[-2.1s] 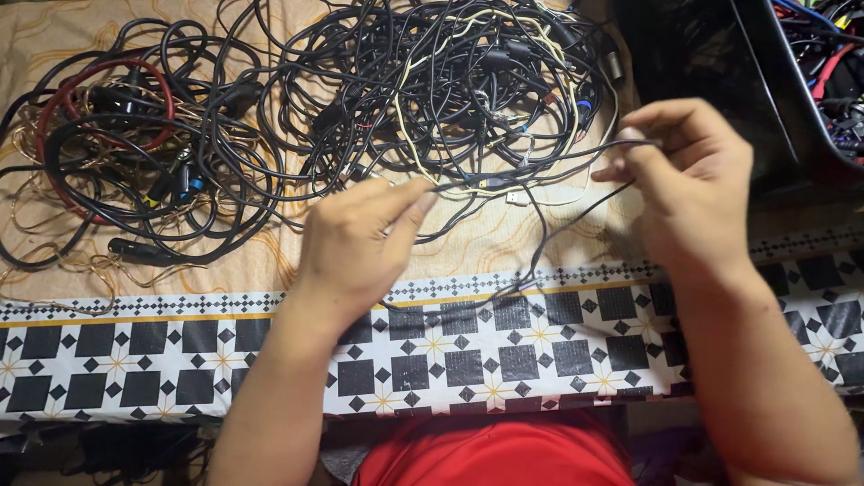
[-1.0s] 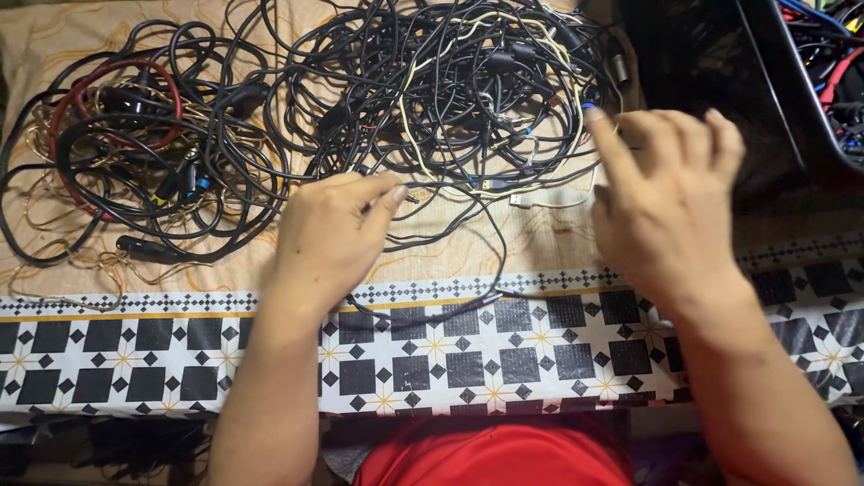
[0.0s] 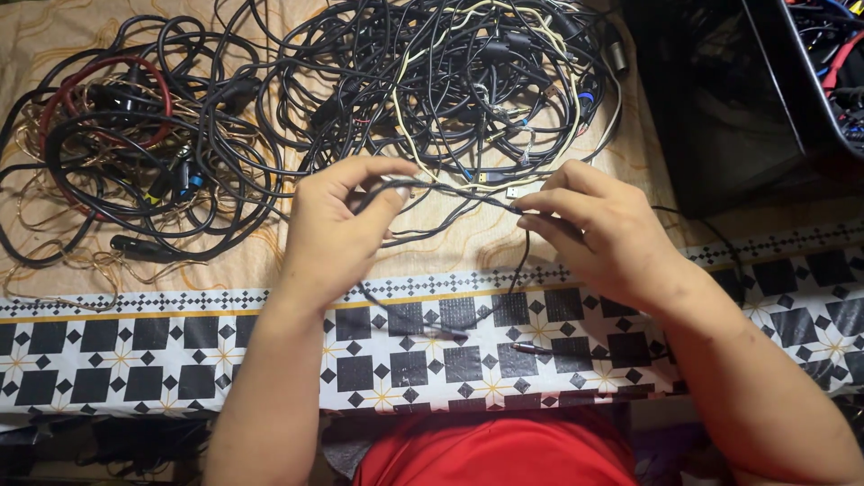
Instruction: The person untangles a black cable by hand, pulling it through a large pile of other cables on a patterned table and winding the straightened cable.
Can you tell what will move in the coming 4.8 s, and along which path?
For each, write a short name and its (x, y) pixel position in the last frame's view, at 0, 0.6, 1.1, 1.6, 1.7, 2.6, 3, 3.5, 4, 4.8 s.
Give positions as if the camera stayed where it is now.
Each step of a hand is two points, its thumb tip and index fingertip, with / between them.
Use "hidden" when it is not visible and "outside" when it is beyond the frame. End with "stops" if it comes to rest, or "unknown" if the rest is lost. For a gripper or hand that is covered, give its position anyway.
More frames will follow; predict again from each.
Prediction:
thin black USB cable: (486, 198) (487, 216) (488, 237) (493, 244) (492, 245) (497, 241) (495, 236) (494, 233) (495, 238) (507, 224)
left hand: (403, 196)/(415, 175) (457, 251)/(451, 190) (473, 242)/(482, 221) (485, 254)/(484, 240) (484, 253)/(484, 244) (485, 246)/(497, 261) (483, 247)/(494, 254) (476, 241)/(484, 241) (478, 239)/(483, 225) (477, 232)/(480, 215)
right hand: (528, 225)/(521, 204) (522, 228)/(519, 212) (511, 250)/(500, 230) (509, 251)/(500, 235) (512, 245)/(508, 228) (510, 242)/(490, 214) (510, 246)/(504, 222) (523, 240)/(513, 210) (522, 246)/(512, 229) (530, 234)/(536, 244)

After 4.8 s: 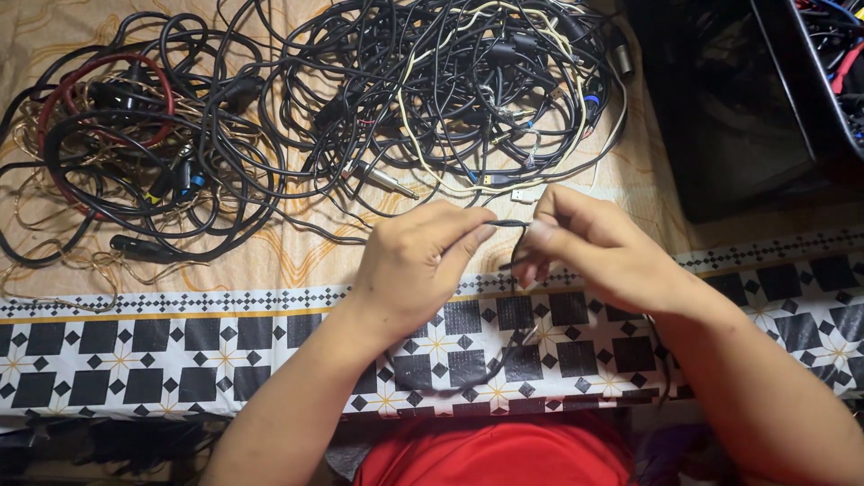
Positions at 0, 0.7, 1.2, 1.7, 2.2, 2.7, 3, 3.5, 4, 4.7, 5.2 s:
thin black USB cable: (513, 224) (516, 212) (544, 209) (536, 232) (528, 234) (496, 200) (490, 232) (496, 241) (500, 237) (504, 248) (505, 237)
left hand: (484, 232)/(487, 215) (458, 223)/(468, 209) (454, 216)/(454, 204) (438, 209)/(442, 196) (426, 206)/(429, 198) (439, 205)/(442, 192) (474, 239)/(477, 228) (486, 262)/(483, 235) (419, 205)/(484, 211) (498, 253)/(499, 236) (491, 248)/(493, 238)
right hand: (535, 235)/(542, 245) (560, 200)/(552, 178) (606, 151)/(598, 119) (650, 138)/(635, 113) (643, 146)/(639, 106) (502, 251)/(501, 229) (518, 242)/(500, 226) (524, 245)/(514, 230) (537, 234)/(518, 210) (519, 248)/(502, 221) (516, 241)/(514, 217)

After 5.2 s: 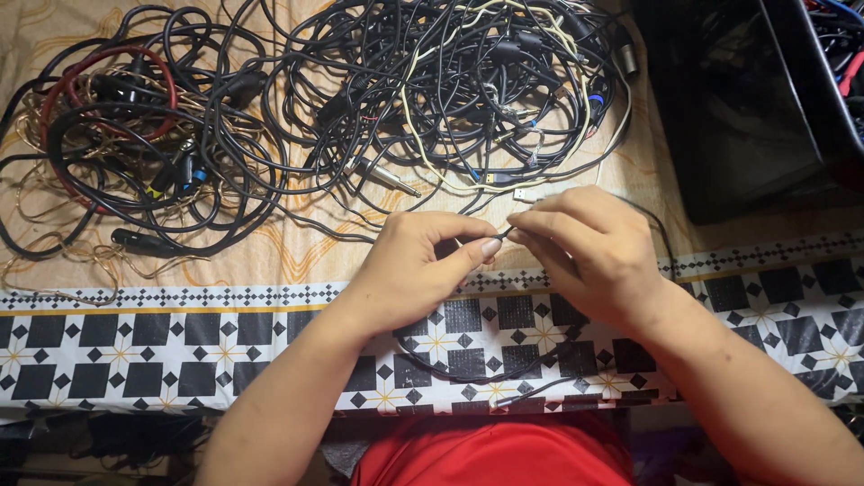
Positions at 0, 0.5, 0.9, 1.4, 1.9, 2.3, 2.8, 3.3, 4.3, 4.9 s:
thin black USB cable: (505, 235) (502, 234) (502, 235) (505, 232) (505, 231) (502, 237) (506, 242) (499, 233) (519, 205) (483, 190)
left hand: (490, 246)/(492, 236) (479, 231)/(492, 250) (496, 247)/(507, 254) (491, 243)/(501, 244) (488, 240)/(493, 230) (491, 247)/(502, 233) (488, 242)/(503, 237) (466, 219)/(477, 213) (446, 197)/(446, 182) (409, 173)/(411, 164)
right hand: (516, 239)/(514, 215) (526, 238)/(503, 212) (521, 238)/(503, 213) (521, 242)/(514, 218) (524, 246)/(518, 211) (527, 241)/(512, 202) (528, 245)/(511, 217) (516, 263)/(519, 240) (560, 215)/(549, 191) (600, 178)/(606, 132)

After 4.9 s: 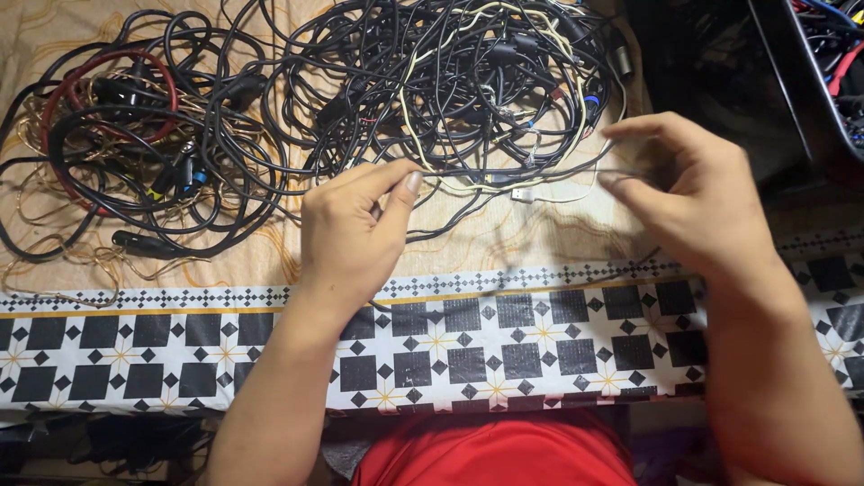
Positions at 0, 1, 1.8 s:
thin black USB cable: (486, 192) (498, 230) (508, 236)
left hand: (413, 175)/(414, 166) (481, 233)/(483, 220) (473, 240)/(495, 234)
right hand: (603, 180)/(609, 134) (529, 241)/(513, 227) (543, 234)/(528, 232)

